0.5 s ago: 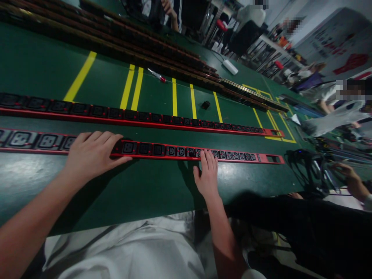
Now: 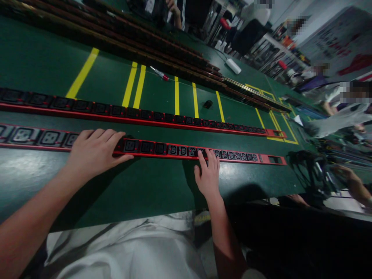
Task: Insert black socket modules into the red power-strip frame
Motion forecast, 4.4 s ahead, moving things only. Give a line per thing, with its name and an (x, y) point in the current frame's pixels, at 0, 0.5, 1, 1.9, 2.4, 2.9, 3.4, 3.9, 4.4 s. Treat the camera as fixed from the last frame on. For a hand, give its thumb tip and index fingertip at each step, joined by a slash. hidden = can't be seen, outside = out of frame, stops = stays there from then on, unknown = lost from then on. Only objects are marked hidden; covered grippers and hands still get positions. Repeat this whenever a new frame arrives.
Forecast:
left hand: (132, 152)/(123, 134) (132, 152)/(124, 136) (129, 153)/(126, 134) (139, 150)/(134, 135) stops
right hand: (198, 166)/(198, 151) (198, 165)/(198, 150) (198, 166)/(198, 151) (201, 161)/(206, 147) (200, 161)/(203, 147) (199, 162)/(200, 146) (196, 162)/(198, 145) stops

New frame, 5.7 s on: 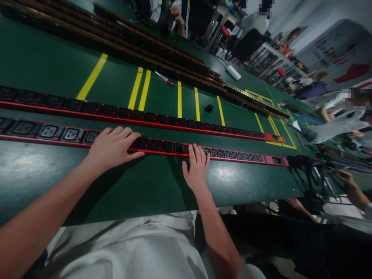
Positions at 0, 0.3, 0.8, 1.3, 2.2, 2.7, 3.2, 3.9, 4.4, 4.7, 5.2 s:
right hand: (186, 161)/(188, 145) (186, 161)/(187, 146) (186, 162)/(185, 146) (186, 162)/(186, 145) (185, 162)/(182, 147) (193, 160)/(196, 157) (194, 160)/(201, 149) (198, 157)/(198, 147) (198, 157)/(199, 145) (201, 156)/(202, 146) (204, 157)/(202, 153)

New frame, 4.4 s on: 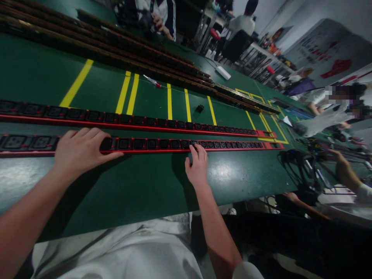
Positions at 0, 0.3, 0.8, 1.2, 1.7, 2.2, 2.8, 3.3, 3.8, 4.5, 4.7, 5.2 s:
right hand: (190, 157)/(190, 146) (193, 157)/(193, 146) (195, 157)/(193, 153) (194, 157)/(192, 149) (189, 158)/(190, 144) (188, 158)/(189, 146) (182, 154)/(180, 146) (179, 155)/(177, 149) (179, 154)/(179, 144) (173, 156)/(170, 150) (171, 158)/(169, 150) (171, 158)/(170, 145)

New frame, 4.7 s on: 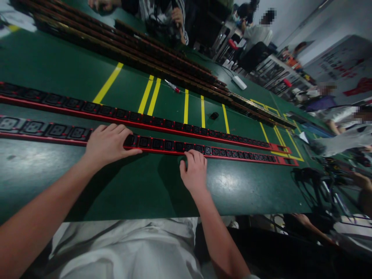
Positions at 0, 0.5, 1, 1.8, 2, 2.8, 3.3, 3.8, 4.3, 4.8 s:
red power-strip frame with black sockets: (150, 143) (150, 143) (150, 144) (150, 144) (153, 142) (168, 141) (168, 141) (164, 141) stops
left hand: (140, 149)/(129, 137) (140, 149)/(129, 136) (140, 148)/(129, 136) (123, 147)/(109, 134) (129, 146)/(113, 133) (147, 146)/(133, 134) (146, 145)/(135, 134) stops
right hand: (184, 161)/(183, 153) (183, 161)/(183, 148) (183, 161)/(182, 149) (184, 161)/(182, 149) (185, 160)/(184, 148) (185, 160)/(187, 144) (184, 159)/(187, 145) (178, 154)/(179, 142) stops

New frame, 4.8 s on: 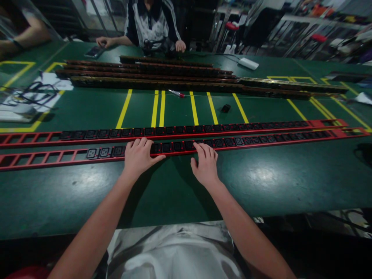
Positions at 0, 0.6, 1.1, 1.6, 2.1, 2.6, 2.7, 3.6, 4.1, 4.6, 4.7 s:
right hand: (194, 158)/(192, 146) (186, 164)/(180, 155) (187, 164)/(182, 150) (187, 163)/(181, 148) (187, 163)/(181, 149) stops

